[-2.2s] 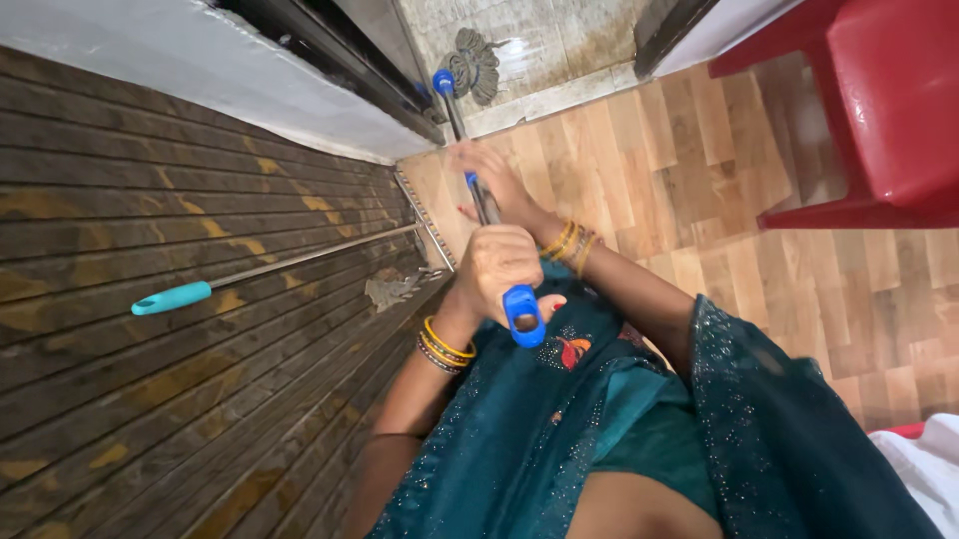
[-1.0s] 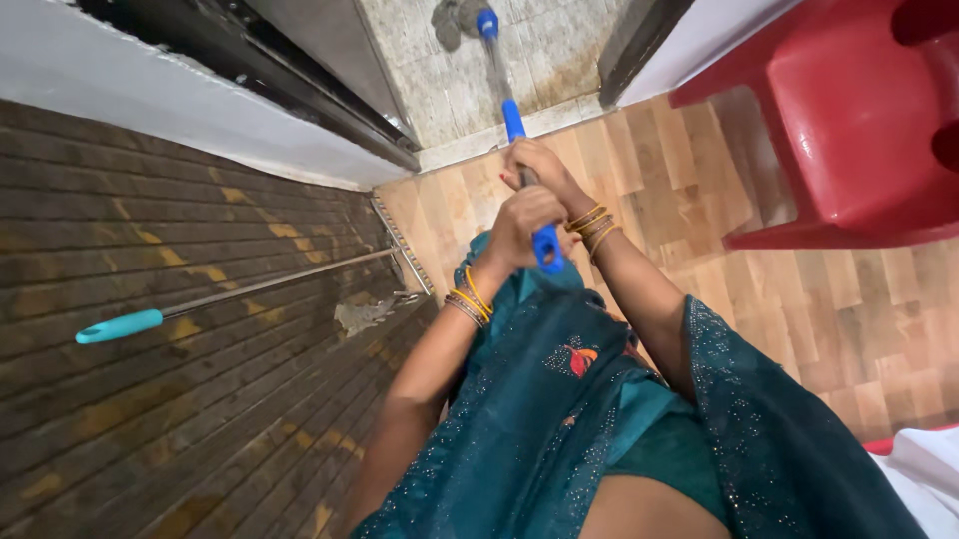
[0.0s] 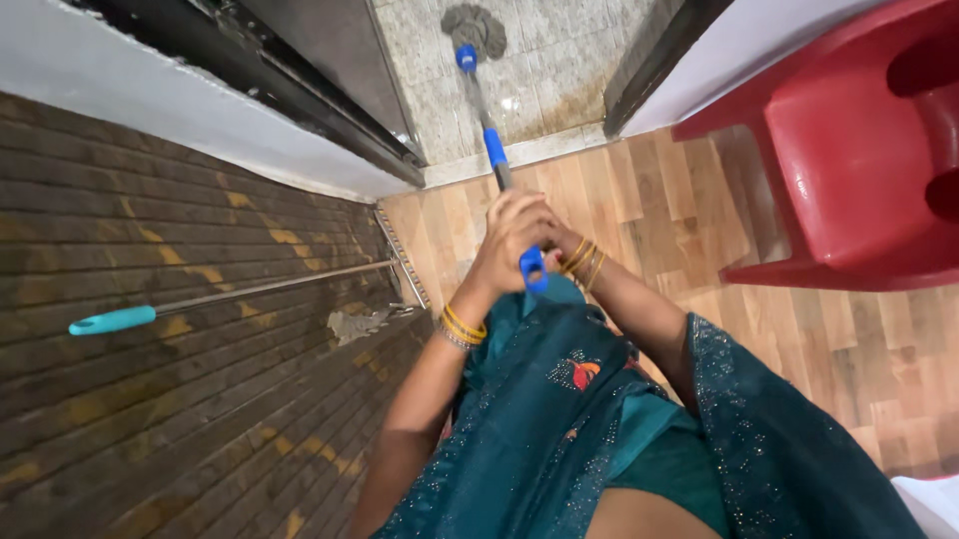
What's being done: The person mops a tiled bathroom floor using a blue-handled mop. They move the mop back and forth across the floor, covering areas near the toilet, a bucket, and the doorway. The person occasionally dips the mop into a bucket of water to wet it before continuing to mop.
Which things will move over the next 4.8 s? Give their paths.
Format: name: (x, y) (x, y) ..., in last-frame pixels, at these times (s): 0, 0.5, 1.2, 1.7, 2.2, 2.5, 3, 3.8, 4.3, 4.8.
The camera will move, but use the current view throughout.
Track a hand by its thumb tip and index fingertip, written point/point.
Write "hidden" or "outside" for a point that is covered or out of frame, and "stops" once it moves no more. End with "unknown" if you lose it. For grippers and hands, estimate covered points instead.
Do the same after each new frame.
blue-handled mop: (493, 147) (510, 180) (525, 140) (529, 167) (538, 146) (551, 177) (560, 130) (550, 128) (559, 161) (547, 90)
left hand: (558, 256)/(554, 236) (549, 342)/(547, 322) (563, 273)/(567, 268) (571, 311)/(570, 304) (565, 293)/(565, 290) (581, 330)/(578, 324) (592, 258)/(593, 254) (576, 266)/(574, 257) (585, 312)/(585, 306) (562, 208)/(562, 211)
right hand: (509, 236)/(504, 223) (496, 275)/(493, 265) (516, 229)/(512, 217) (515, 241)/(514, 236) (523, 235)/(512, 224) (527, 253)/(524, 247) (546, 210)/(542, 200) (539, 222)/(531, 203) (544, 265)/(547, 254) (527, 200)/(535, 188)

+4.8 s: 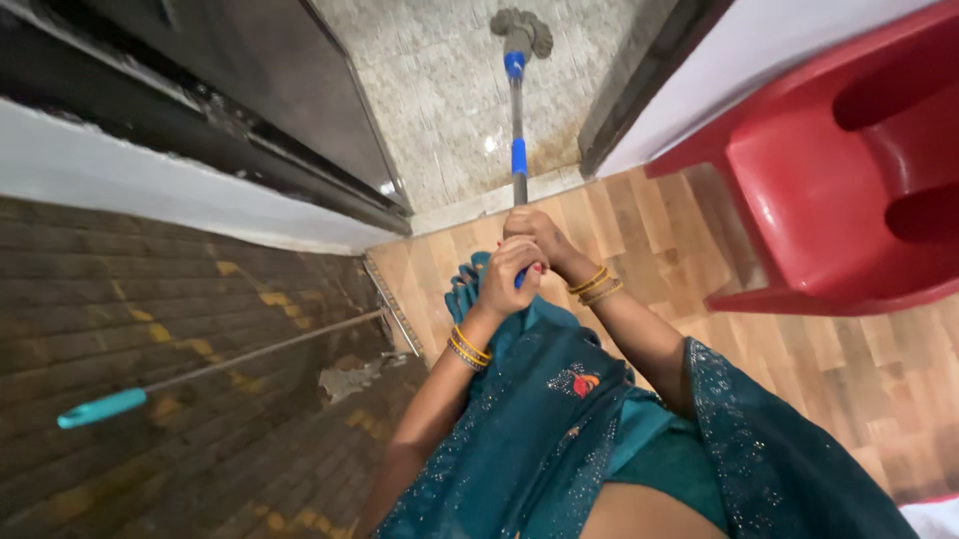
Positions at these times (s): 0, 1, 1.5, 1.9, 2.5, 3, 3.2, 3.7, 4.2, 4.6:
blue-handled mop: (518, 157) (509, 119) (498, 109) (506, 15) outside outside outside outside outside outside
left hand: (540, 266)/(540, 269) (503, 225)/(506, 230) (496, 234)/(500, 231) (492, 126)/(500, 128) outside outside outside outside outside outside
right hand: (508, 256)/(515, 244) (473, 212)/(486, 206) (463, 205)/(479, 203) (474, 117)/(483, 113) (422, 1)/outside outside outside outside outside outside

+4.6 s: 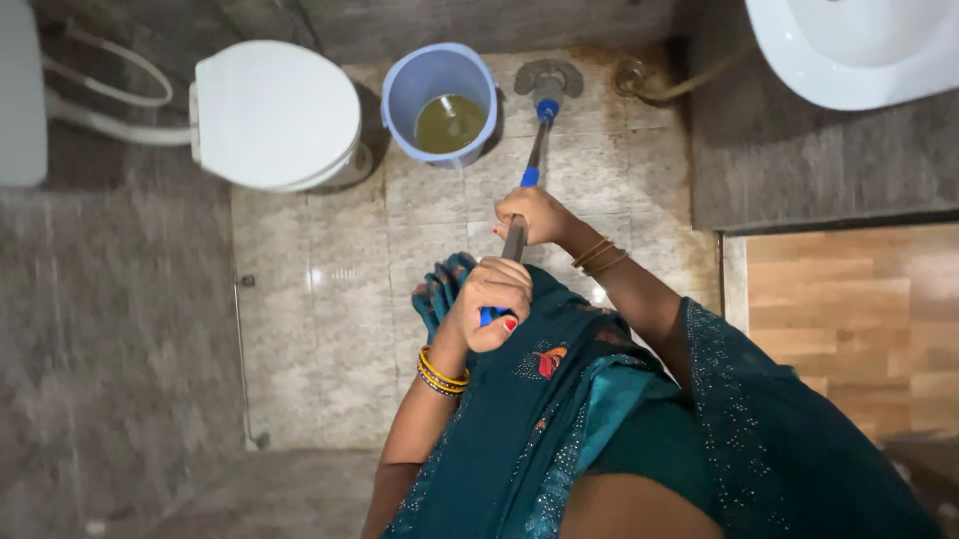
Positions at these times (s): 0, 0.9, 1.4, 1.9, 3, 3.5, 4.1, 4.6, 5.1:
blue-handled mop: (530, 177) (463, 197) (498, 162) (469, 173) (531, 101) (505, 55) (488, 46) (521, 55) (479, 13)
left hand: (512, 323)/(510, 320) (327, 328)/(338, 318) (375, 245)/(392, 248) (310, 247)/(327, 251) (379, 128)/(389, 149) (342, 62)/(356, 81) (304, 42)/(323, 73) (373, 74)/(387, 90) outside/(318, 26)
right hand: (497, 232)/(517, 221) (423, 223)/(437, 234) (468, 183)/(473, 187) (440, 190)/(448, 204) (490, 136)/(495, 147) (470, 96)/(473, 107) (456, 90)/(457, 104) (491, 99)/(492, 108) (458, 68)/(453, 79)

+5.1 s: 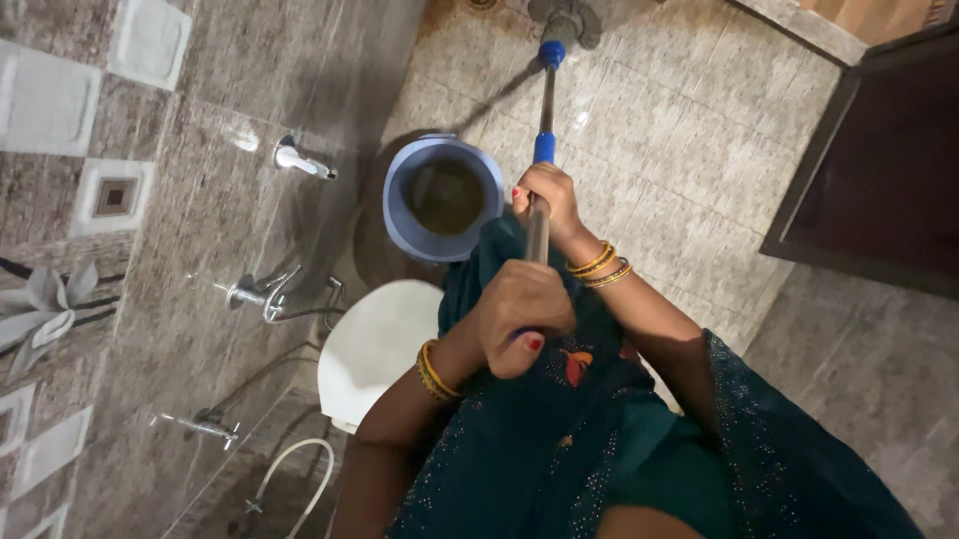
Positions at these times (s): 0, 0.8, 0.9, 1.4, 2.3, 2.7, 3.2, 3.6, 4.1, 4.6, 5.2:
blue-handled mop: (544, 148) (579, 57) (593, 38) (637, 15) (623, 40) (592, 91) (559, 117) (567, 124) (612, 70) (624, 51) (580, 87)
left hand: (547, 338)/(556, 332) (588, 216)/(581, 248) (603, 195)/(601, 229) (806, 146)/(753, 127) (776, 168)/(720, 168) (678, 237)/(652, 234) (599, 292)/(581, 285) (652, 308)/(602, 294) (713, 218)/(659, 212) (734, 179)/(697, 175) (643, 226)/(631, 221)
right hand: (518, 186)/(526, 196) (527, 153)/(535, 139) (534, 140)/(544, 127) (575, 89)/(591, 75) (570, 86)/(586, 82) (556, 110)/(567, 107) (536, 125)/(544, 126) (541, 135)/(549, 137) (577, 90)/(584, 92) (582, 72)/(591, 74) (546, 105)/(556, 108)

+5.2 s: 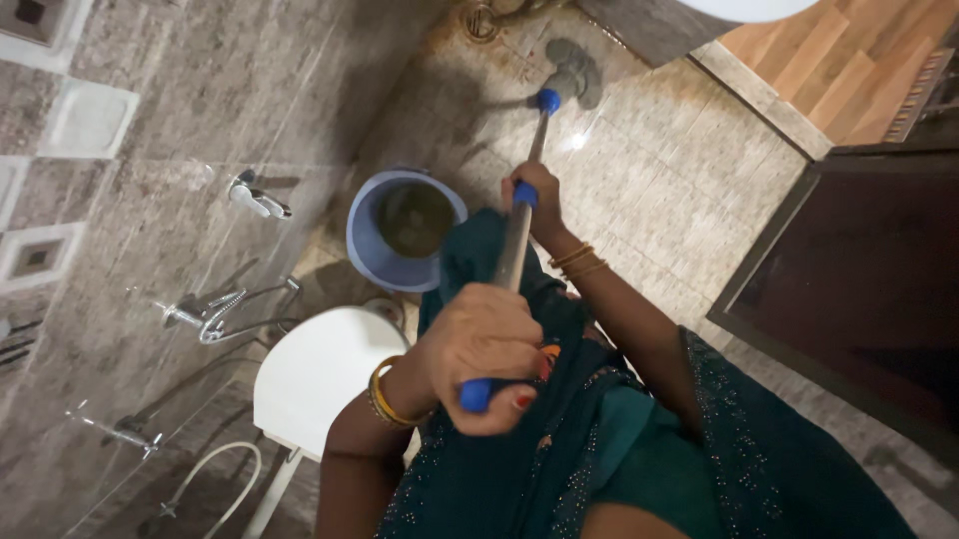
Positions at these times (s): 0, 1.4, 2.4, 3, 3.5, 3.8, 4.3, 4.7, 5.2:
blue-handled mop: (524, 195) (535, 202) (550, 214) (558, 196) (571, 188) (576, 184) (576, 180) (583, 172) (594, 180)
left hand: (525, 386)/(517, 377) (553, 386)/(541, 384) (580, 442)/(553, 422) (588, 409)/(554, 396) (621, 406)/(579, 387) (637, 422)/(586, 391) (605, 450)/(593, 413) (619, 442)/(607, 400) (648, 484)/(653, 448)
right hand: (508, 178)/(516, 183) (519, 186)/(528, 190) (527, 194)/(534, 200) (528, 184)/(537, 189) (537, 179)/(546, 183) (540, 177)/(549, 182) (539, 176)/(548, 179) (548, 163)/(554, 168) (563, 169)/(565, 176)

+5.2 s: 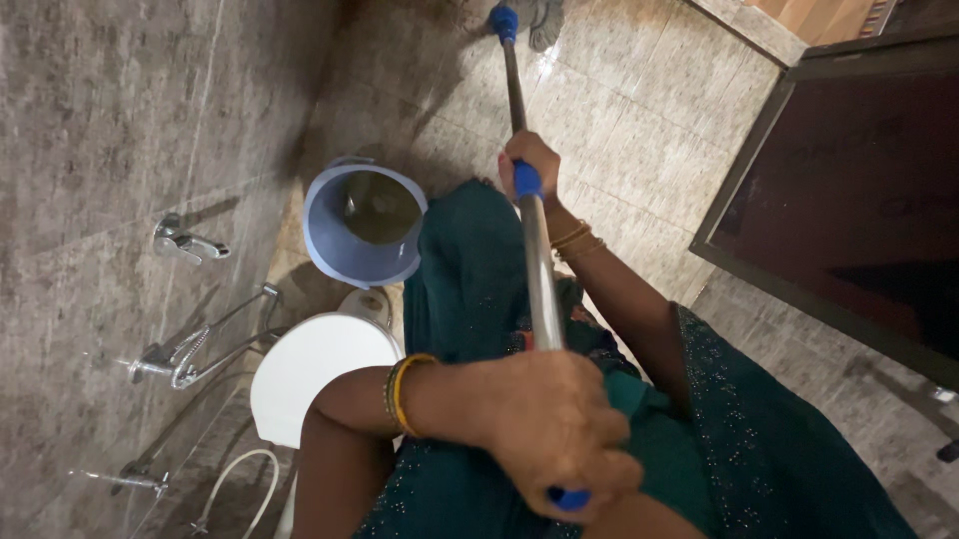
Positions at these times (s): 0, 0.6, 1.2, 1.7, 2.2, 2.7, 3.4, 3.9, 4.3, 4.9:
blue-handled mop: (526, 180) (509, 156) (469, 177) (472, 165) (454, 158) (444, 172) (440, 188) (427, 227) (449, 201) (426, 240)
left hand: (599, 509)/(601, 473) (565, 443)/(547, 413) (472, 467)/(427, 439) (468, 392)/(427, 383) (390, 385)/(385, 366) (365, 393)/(380, 369) (389, 402)/(389, 393) (360, 448)/(364, 441) (399, 390)/(404, 386) (364, 418)/(369, 416)
right hand: (504, 154)/(507, 160) (487, 136)/(494, 140) (455, 153)/(463, 158) (460, 144)/(469, 147) (440, 138)/(449, 138) (433, 153)/(445, 151) (435, 170)/(443, 167) (417, 205)/(430, 206) (444, 181)/(452, 179) (424, 214)/(430, 208)

